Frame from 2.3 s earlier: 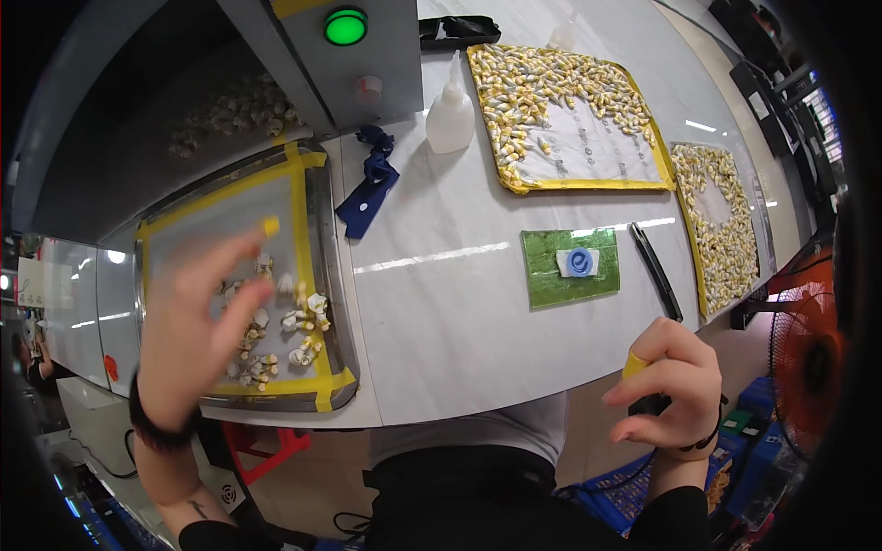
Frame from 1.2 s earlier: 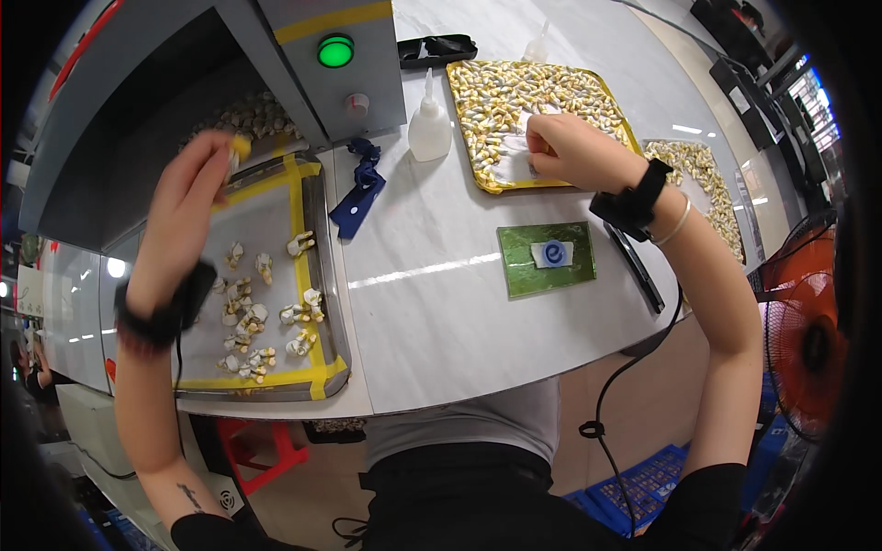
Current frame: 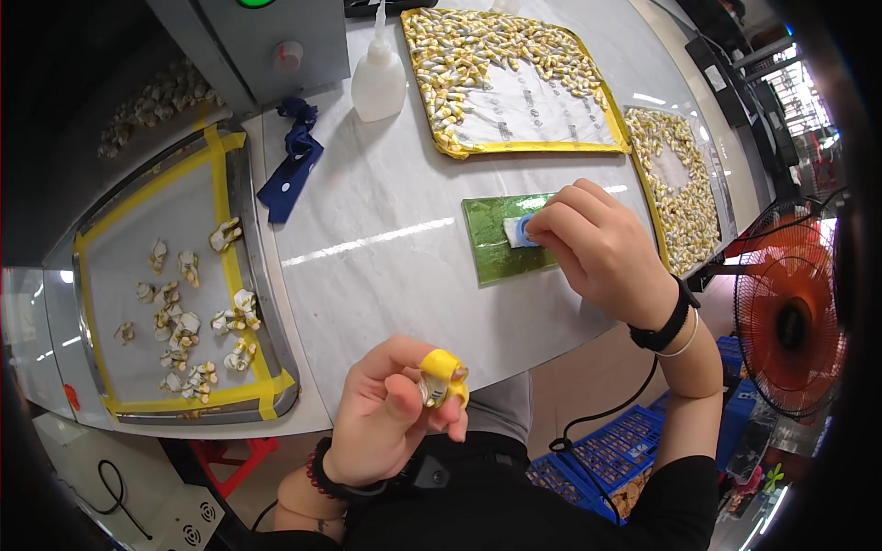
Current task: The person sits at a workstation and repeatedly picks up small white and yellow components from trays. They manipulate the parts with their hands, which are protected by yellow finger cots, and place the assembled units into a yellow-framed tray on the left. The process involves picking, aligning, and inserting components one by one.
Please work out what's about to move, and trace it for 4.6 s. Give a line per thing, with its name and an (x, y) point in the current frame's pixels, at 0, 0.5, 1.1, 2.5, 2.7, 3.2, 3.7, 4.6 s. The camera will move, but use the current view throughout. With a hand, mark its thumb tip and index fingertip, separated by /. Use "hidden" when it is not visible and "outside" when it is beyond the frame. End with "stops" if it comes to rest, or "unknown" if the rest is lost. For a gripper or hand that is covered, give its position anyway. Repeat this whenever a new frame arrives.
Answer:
white and yellow figurine body: (433, 391) (428, 381) (488, 405) (464, 413) (450, 421) (453, 415) (448, 412) (476, 439)
small white and yellow figurine limb: hidden (509, 388) (507, 384) (473, 427) (460, 436) (466, 428) (463, 427) (508, 441)
small white and yellow figurine limb: hidden hidden hidden hidden (653, 154) hidden hidden (496, 416)
left hand: (381, 392)/(448, 358) (366, 356)/(445, 352) (456, 386)/(519, 392) (457, 434)/(463, 392) (443, 435)/(456, 396) (444, 429)/(461, 392) (431, 434)/(454, 391) (498, 456)/(484, 412)
right hand: (551, 236)/(550, 233) (527, 376)/(523, 359) (530, 373)/(524, 371) (665, 159)/(664, 148) (658, 154)/(658, 146) (585, 247)/(571, 235) (557, 240)/(554, 232) (503, 413)/(512, 403)

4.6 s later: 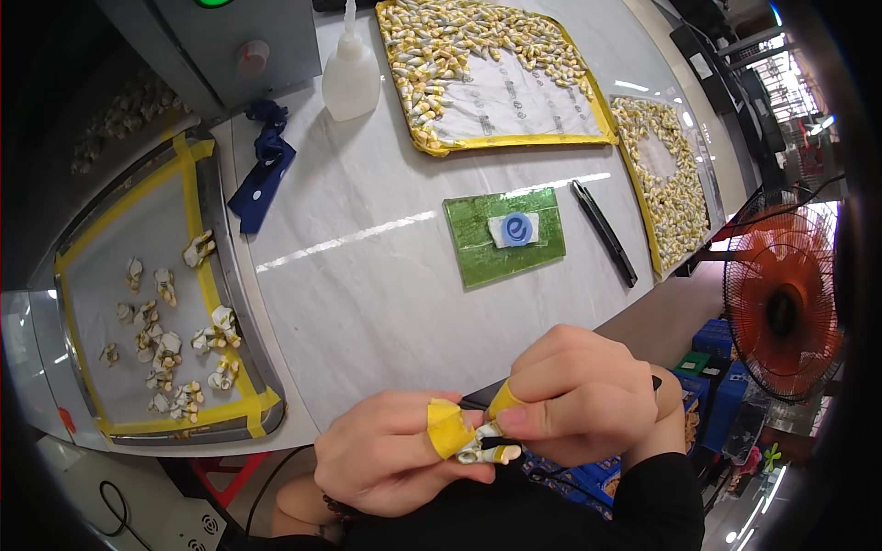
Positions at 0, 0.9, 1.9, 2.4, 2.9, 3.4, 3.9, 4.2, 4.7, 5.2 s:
white and yellow figurine body: (470, 452) (473, 445) (469, 424) (478, 422) (491, 444) (499, 442) (499, 436) (330, 439) hidden hidden
small white and yellow figurine limb: (503, 453) (507, 450) (486, 453) (478, 450) (513, 472) (520, 471) (513, 469) (354, 456) hidden hidden
small white and yellow figurine limb: (489, 430) (493, 426) (485, 435) (491, 434) (510, 455) (519, 452) (515, 450) (353, 443) hidden hidden
left hand: (494, 467)/(476, 426) (502, 449)/(470, 415) (481, 447)/(481, 394) (476, 452)/(493, 402) (510, 461)/(497, 426) (518, 461)/(507, 420) (514, 464)/(510, 411) (321, 451)/(297, 419) (92, 162)/(81, 147) (59, 203)/(59, 197)
right hand: (496, 425)/(506, 418) (502, 428)/(505, 417) (492, 442)/(504, 424) (499, 434)/(503, 419) (519, 431)/(519, 427) (518, 441)/(525, 426) (515, 437)/(520, 428) (507, 442)/(508, 433) (583, 389)/(598, 367) (618, 109)/(617, 96)

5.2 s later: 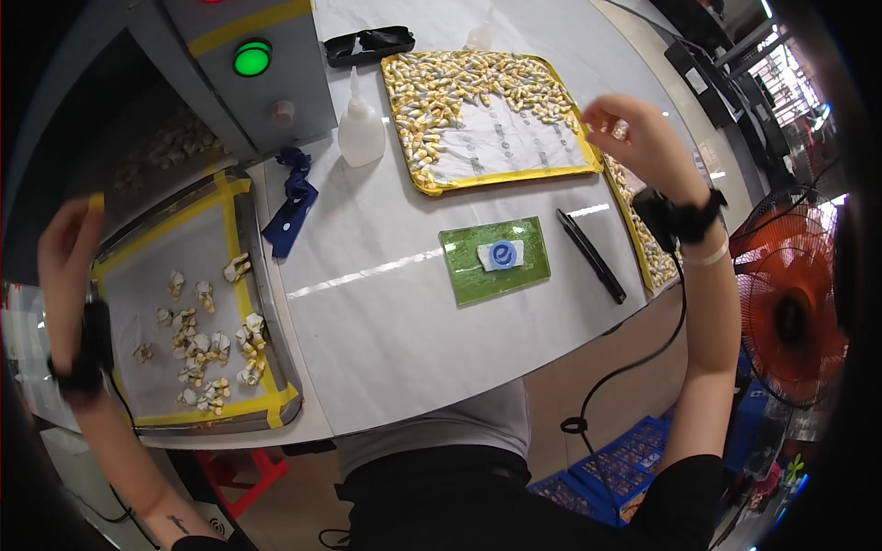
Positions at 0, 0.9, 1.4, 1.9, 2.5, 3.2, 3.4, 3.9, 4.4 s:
white and yellow figurine body: hidden (401, 401) (438, 407) (455, 421) (417, 417) (395, 424) (401, 400) (311, 384) (259, 411)
small white and yellow figurine limb: hidden (504, 248) hidden hidden (421, 435) (404, 439) (408, 416) (291, 377) (239, 403)
left hand: (95, 223)/(93, 217) (363, 406)/(434, 380) (404, 382)/(465, 402) (429, 387)/(490, 410) (390, 418)/(437, 397) (371, 438)/(417, 407) (388, 405)/(420, 387) (265, 384)/(317, 365) (221, 411)/(256, 390)
right hand: (592, 135)/(591, 122) (529, 259)/(525, 255) (510, 310)/(505, 304) (483, 405)/(469, 377) (651, 149)/(646, 137) (650, 165)/(642, 158) (629, 205)/(616, 200) (496, 364)/(463, 326) (360, 349)/(349, 333)

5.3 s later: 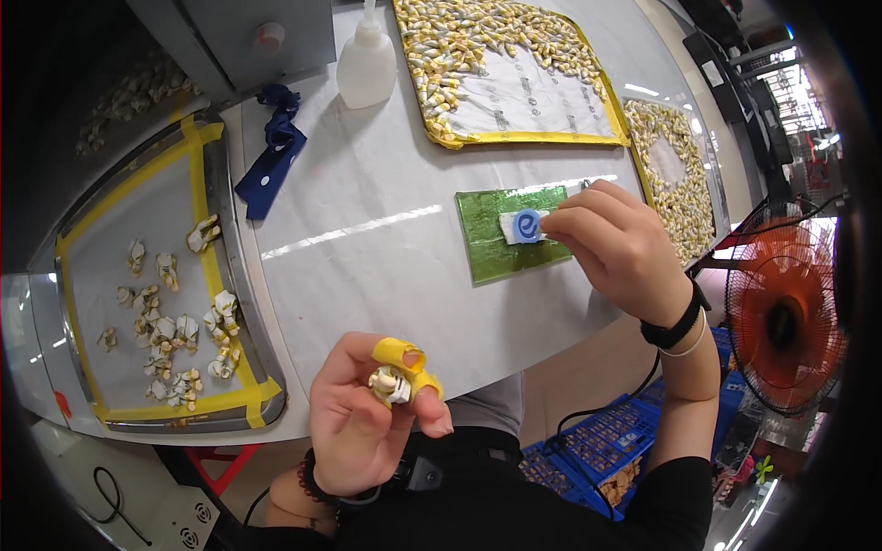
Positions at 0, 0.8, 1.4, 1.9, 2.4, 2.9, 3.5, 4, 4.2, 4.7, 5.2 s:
white and yellow figurine body: (393, 387) (448, 430) (474, 445) (482, 461) (482, 424) (487, 448) (498, 440) (506, 445) (509, 442) (510, 434) (504, 434)
small white and yellow figurine limb: (382, 382) (483, 443) (512, 453) (517, 471) (490, 450) (501, 474) (510, 463) (527, 465) (532, 463) (532, 455) (525, 453)
small white and yellow figurine limb: (540, 225) (501, 408) (497, 426) (506, 444) (465, 434) (490, 457) (496, 447) (518, 448) (522, 444) (528, 432) (521, 435)
left hand: (348, 412)/(405, 353) (461, 475)/(446, 393) (497, 481)/(467, 415) (502, 473)/(479, 426) (487, 447)/(457, 400) (489, 455)/(478, 432) (497, 455)/(487, 420) (510, 457)/(501, 429) (513, 457)/(507, 426) (509, 451)/(502, 420) (502, 457)/(492, 429)
right hand: (568, 238)/(561, 225) (508, 403)/(519, 401) (505, 422)/(519, 416) (508, 441)/(521, 428) (516, 435)/(518, 416) (494, 472)/(513, 440) (524, 450)/(523, 429) (514, 459)/(538, 435) (518, 457)/(542, 433) (524, 444)/(531, 426) (518, 453)/(514, 431)

